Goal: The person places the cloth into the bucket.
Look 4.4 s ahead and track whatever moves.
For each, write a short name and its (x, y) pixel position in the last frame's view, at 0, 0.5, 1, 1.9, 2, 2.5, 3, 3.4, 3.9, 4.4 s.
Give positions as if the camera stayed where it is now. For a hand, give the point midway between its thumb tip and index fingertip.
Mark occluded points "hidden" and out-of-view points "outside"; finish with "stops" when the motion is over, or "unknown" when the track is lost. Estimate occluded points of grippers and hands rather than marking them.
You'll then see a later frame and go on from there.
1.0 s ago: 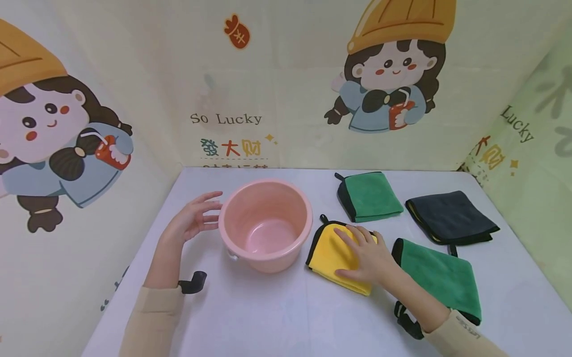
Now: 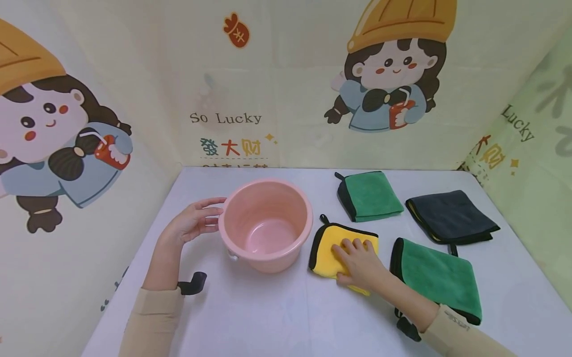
yellow cloth with black trim: (342, 257) (344, 255) (348, 231) (302, 191) (294, 192) (267, 203) (262, 212) (263, 216) (264, 217) (266, 221)
right hand: (335, 264) (338, 263) (348, 235) (302, 196) (295, 198) (263, 211) (252, 231) (252, 233) (252, 239) (257, 238)

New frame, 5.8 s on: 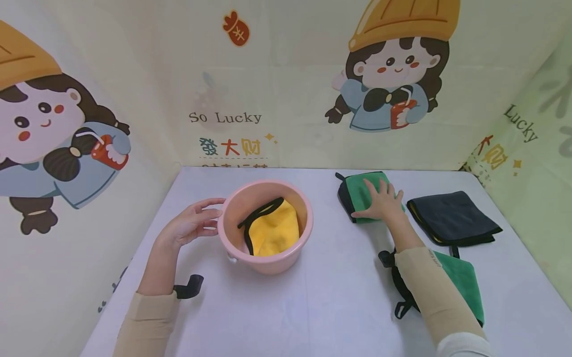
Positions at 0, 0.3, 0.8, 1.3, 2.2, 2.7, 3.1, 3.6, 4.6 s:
green cloth with black trim: (370, 196) (370, 196) (371, 193) (372, 191) (353, 167) (326, 165) (297, 182) (273, 203) (263, 218)
right hand: (362, 197) (361, 201) (365, 200) (367, 195) (357, 173) (332, 173) (306, 191) (277, 217) (256, 227)

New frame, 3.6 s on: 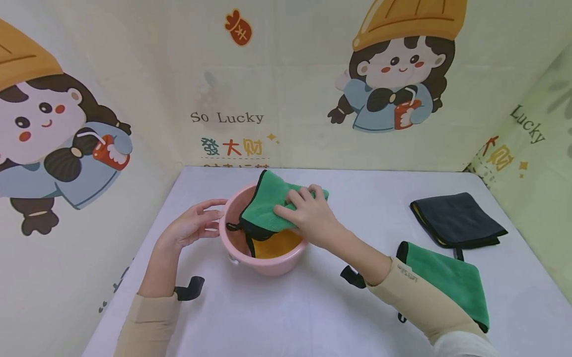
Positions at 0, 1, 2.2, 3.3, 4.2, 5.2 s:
green cloth with black trim: (275, 205) (266, 220) (271, 227) stops
right hand: (279, 219) (258, 229) (256, 244) (401, 224) (421, 274) (424, 279)

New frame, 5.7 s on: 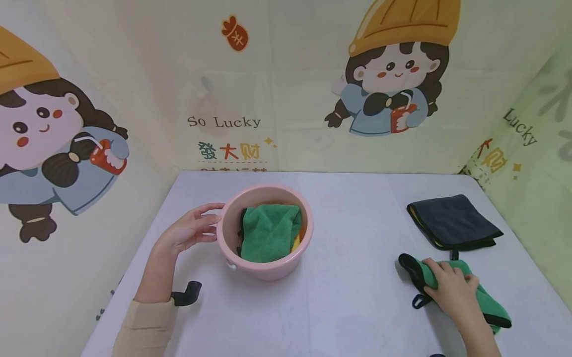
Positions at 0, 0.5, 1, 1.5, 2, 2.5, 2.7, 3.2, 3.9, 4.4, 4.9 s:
green cloth with black trim: (451, 287) (446, 264) (417, 230) (372, 202) (326, 195) (293, 203) (281, 207) (272, 216) (269, 220) stops
right hand: (428, 281) (422, 257) (393, 229) (349, 209) (302, 205) (265, 215) (255, 219) (245, 232) (240, 239) (244, 246) (246, 250)

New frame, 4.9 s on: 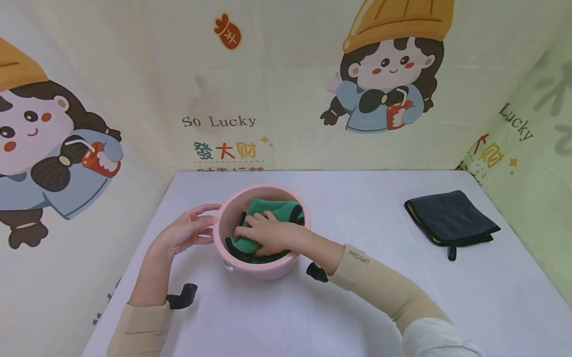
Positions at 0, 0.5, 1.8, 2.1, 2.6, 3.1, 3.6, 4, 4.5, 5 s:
dark gray cloth: (450, 217) (450, 217) (450, 217) (450, 216) (452, 215) (455, 213) (452, 209) (430, 189) (376, 173) (315, 176)
right hand: (242, 251) (288, 198) (433, 209) (434, 212) (437, 214) (443, 213) (443, 205) (424, 188) (370, 178) (308, 189)

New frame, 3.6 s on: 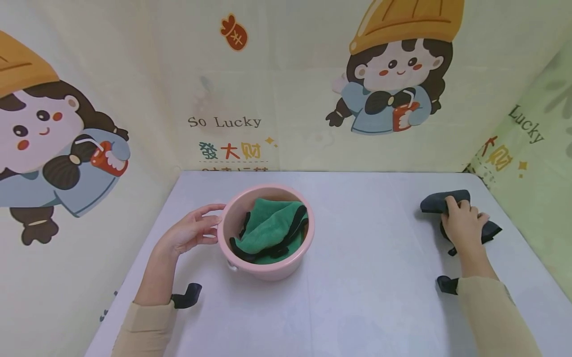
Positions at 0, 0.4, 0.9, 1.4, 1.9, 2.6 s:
dark gray cloth: (459, 213) (437, 193) (383, 177) (321, 179) (276, 204) (266, 216)
right hand: (450, 208) (430, 191) (376, 180) (312, 191) (267, 215) (252, 241)

